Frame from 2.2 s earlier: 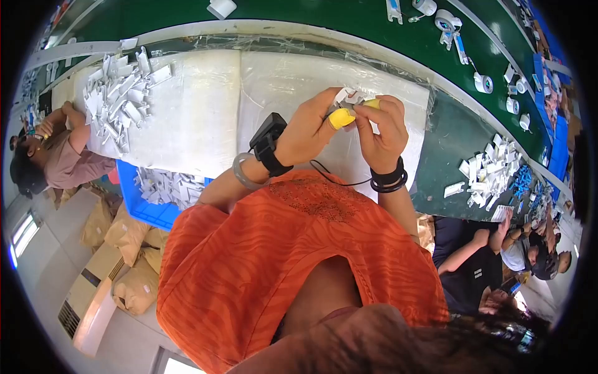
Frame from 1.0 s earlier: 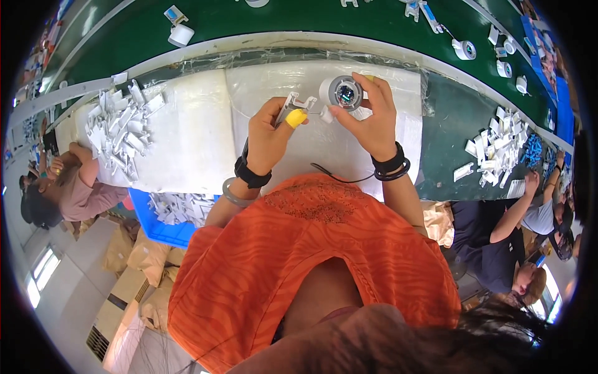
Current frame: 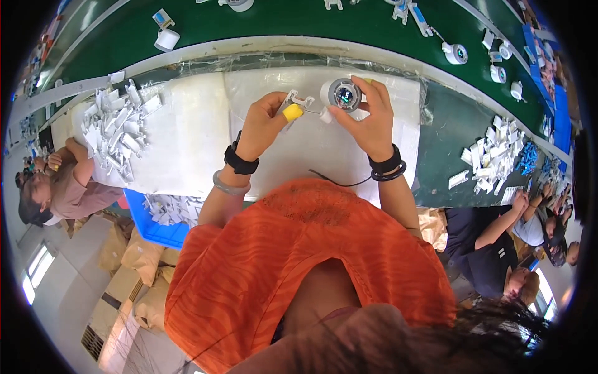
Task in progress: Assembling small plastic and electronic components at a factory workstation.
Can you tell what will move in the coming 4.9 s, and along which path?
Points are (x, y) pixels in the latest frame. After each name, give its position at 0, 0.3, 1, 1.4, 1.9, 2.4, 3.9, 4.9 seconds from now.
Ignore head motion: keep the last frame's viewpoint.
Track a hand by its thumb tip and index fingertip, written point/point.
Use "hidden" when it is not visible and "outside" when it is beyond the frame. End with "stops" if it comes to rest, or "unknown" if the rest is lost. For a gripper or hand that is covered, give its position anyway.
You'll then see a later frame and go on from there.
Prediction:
white mini fan with wired battery handle: (340, 94) (341, 80) (294, 6) (177, 12) stops
white mini fan with wired battery handle: outside outside outside outside (331, 102) (345, 141) (351, 122) (348, 123)
left hand: (297, 112)/(298, 104) (296, 93)/(299, 87) (258, 14)/(254, 11) (257, 15)/outside (334, 124)/(336, 77) (336, 128)/(342, 111) (337, 142)/(352, 122) (335, 134)/(345, 122)
right hand: (333, 110)/(353, 79) (332, 92)/(351, 62) (316, 1)/outside (336, 7)/(336, 3) (338, 116)/(335, 117) (355, 132)/(361, 123) (354, 139)/(359, 138) (351, 139)/(354, 137)

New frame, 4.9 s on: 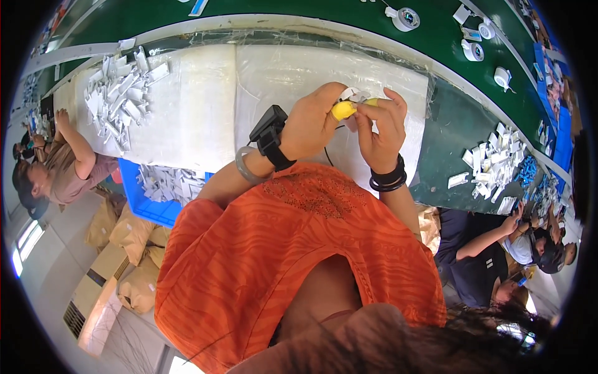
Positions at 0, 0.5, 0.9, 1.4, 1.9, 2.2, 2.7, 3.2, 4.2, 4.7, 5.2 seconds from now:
white mini fan with wired battery handle: (353, 99) (361, 89) (367, 91) (364, 92) (362, 92) (348, 69) outside outside stops
white mini fan with wired battery handle: outside outside outside outside outside outside outside outside (338, 106) (357, 120) (356, 113)
left hand: (340, 105)/(351, 95) (331, 103)/(331, 91) (324, 103)/(322, 95) (322, 103)/(322, 95) (318, 101)/(320, 95) (307, 79)/(310, 73) outside outside (338, 127)/(347, 103) (340, 105)/(354, 97) (338, 128)/(358, 105)
right hand: (355, 113)/(358, 109) (351, 102)/(367, 75) (352, 105)/(376, 75) (349, 106)/(372, 75) (349, 106)/(372, 74) (340, 86)/(361, 53) outside outside (360, 126)/(364, 121) (366, 121)/(376, 118) (365, 130)/(371, 129)

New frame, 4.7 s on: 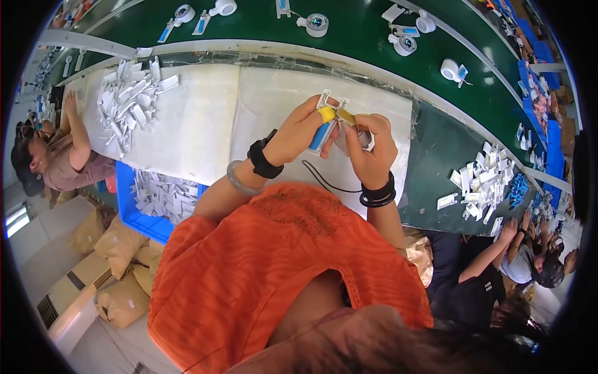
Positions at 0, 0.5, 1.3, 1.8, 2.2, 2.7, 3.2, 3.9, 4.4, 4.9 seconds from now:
white mini fan with wired battery handle: (341, 126) (341, 120) (344, 126) (347, 125) (347, 127) (345, 115) (350, 104) (327, 66) (296, 25) outside
left hand: (326, 113)/(339, 108) (324, 132)/(342, 112) (328, 140)/(345, 122) (338, 141)/(347, 126) (334, 137)/(344, 124) (331, 128)/(330, 116) (312, 117)/(314, 110) (294, 86)/(294, 82) (274, 49)/(278, 49) (217, 19)/(224, 9)
right hand: (350, 128)/(357, 122) (348, 135)/(352, 131) (345, 140)/(349, 133) (347, 138)/(350, 133) (346, 139)/(349, 134) (347, 125)/(356, 100) (340, 117)/(363, 89) (321, 83)/(335, 55) (296, 40)/(306, 18) (284, 20)/(290, 4)

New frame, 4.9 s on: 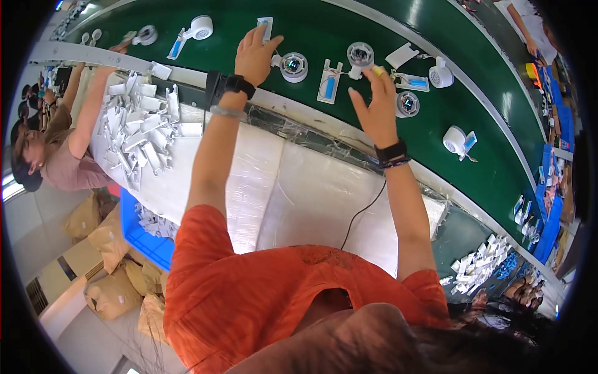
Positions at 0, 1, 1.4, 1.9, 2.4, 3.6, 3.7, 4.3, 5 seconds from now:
white mini fan with wired battery handle: (292, 66) (353, 234) (361, 246) (372, 239) (379, 244) (386, 255) (386, 255) (386, 255) (394, 240)
left hand: (263, 51)/(275, 40) (344, 239)/(358, 217) (352, 253)/(363, 231) (370, 251)/(379, 235) (366, 267)/(386, 247) (377, 273)/(386, 255) (378, 273)/(386, 255) (374, 264)/(385, 250) (362, 243)/(363, 231)
right hand: (354, 92)/(368, 73) (359, 226)/(359, 222) (372, 256)/(371, 254) (384, 256)/(389, 256) (379, 261)/(385, 262) (381, 260)/(388, 263) (381, 260)/(388, 263) (381, 260)/(386, 262) (382, 243)/(405, 220)

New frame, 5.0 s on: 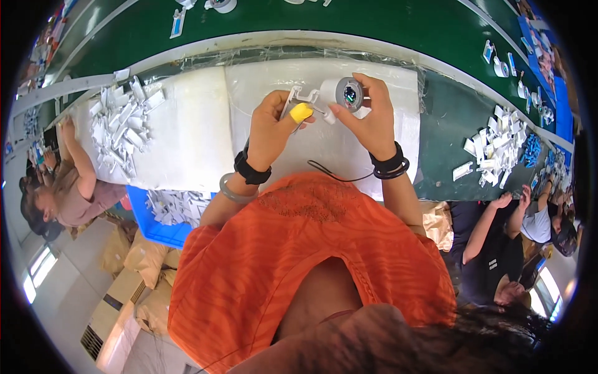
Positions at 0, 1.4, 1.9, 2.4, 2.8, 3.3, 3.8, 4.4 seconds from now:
white mini fan with wired battery handle: (342, 93) (333, 89) (337, 62) (376, 17) (343, 13) stops
white mini fan with wired battery handle: (222, 4) (222, 4) (222, 4) (189, 9) (208, 13) (289, 97) (279, 116) (269, 95)
left hand: (307, 108)/(305, 98) (301, 108)/(303, 100) (283, 88)/(288, 80) (200, 13)/(177, 14) (222, 27)/(206, 11) (285, 131)/(292, 96) (300, 123)/(297, 106) (292, 95)/(301, 83)
right hand: (336, 105)/(352, 76) (328, 107)/(346, 75) (340, 75)/(356, 49) (376, 24)/(396, 18) (318, 62)/(317, 56) (308, 89)/(304, 103) (313, 132)/(320, 138) (322, 102)/(321, 92)

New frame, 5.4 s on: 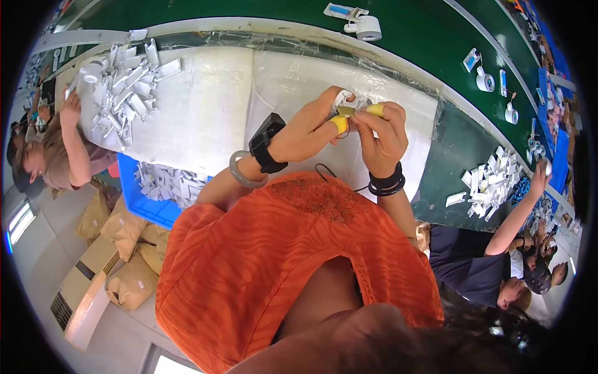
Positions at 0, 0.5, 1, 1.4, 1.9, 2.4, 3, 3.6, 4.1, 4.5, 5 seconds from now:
white mini fan with wired battery handle: (351, 105) (353, 106) (353, 111) (352, 115) (353, 120) (355, 123) (372, 189) (344, 180) (264, 55) outside outside
left hand: (337, 121)/(350, 100) (347, 124)/(356, 102) (342, 124)/(350, 110) (343, 130)/(350, 115) (348, 128)/(358, 114) (341, 133)/(346, 123) (319, 178)/(321, 163) (299, 171)/(304, 155) (242, 78)/(250, 66) (233, 15)/(242, 14) outside
right hand: (354, 121)/(358, 114) (354, 120)/(358, 114) (355, 123)/(358, 120) (353, 130)/(353, 125) (354, 134)/(354, 128) (354, 126)/(356, 103) (357, 179)/(386, 150) (334, 171)/(360, 136) (270, 75)/(284, 25) (264, 1)/outside outside

